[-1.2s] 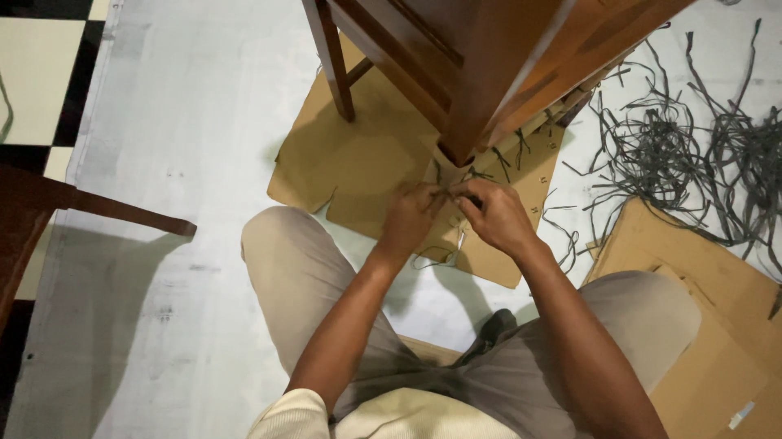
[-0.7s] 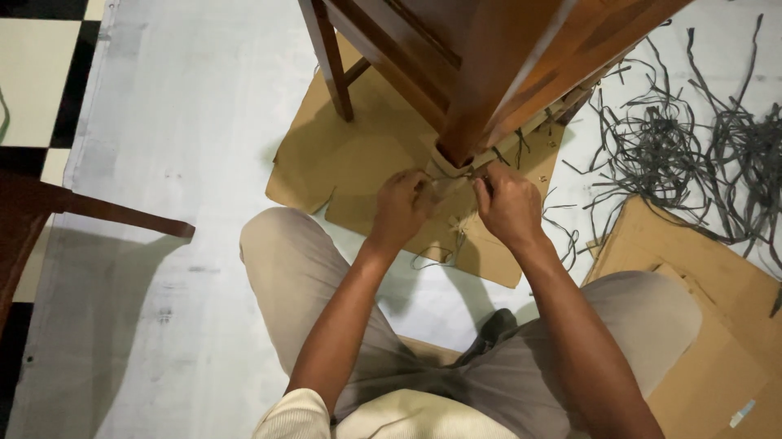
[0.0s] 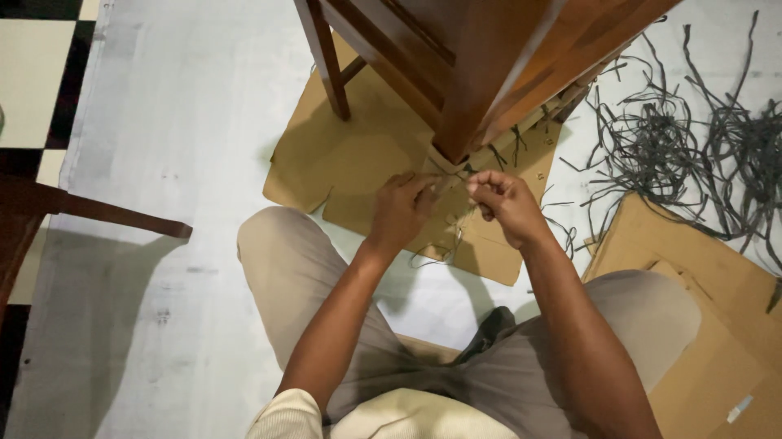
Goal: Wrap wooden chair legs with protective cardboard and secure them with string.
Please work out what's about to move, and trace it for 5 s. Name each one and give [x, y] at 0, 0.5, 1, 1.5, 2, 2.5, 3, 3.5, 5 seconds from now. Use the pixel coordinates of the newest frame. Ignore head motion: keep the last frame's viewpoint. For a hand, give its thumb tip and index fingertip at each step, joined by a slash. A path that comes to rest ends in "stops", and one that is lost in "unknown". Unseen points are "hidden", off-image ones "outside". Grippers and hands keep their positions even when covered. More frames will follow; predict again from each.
right hand: [472, 188]/[470, 187] [454, 195]/[447, 180] [457, 196]/[456, 186] [460, 189]/[465, 184] [458, 191]/[456, 180] [453, 191]/[454, 181] [456, 191]/[449, 186] [454, 192]/[447, 189] [457, 211]/[459, 210]

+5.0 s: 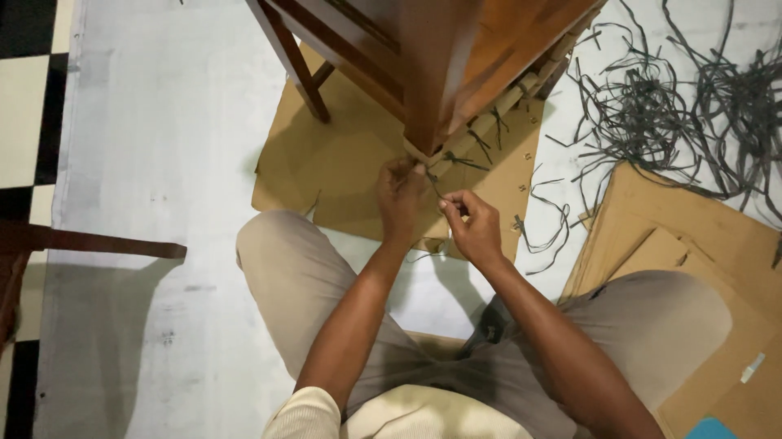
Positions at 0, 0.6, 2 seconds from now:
left hand: [417, 169]/[413, 168] [442, 191]/[437, 199] [483, 261]/[479, 259]
right hand: [443, 203]/[446, 201] [459, 227]/[461, 225] [523, 244]/[524, 234]

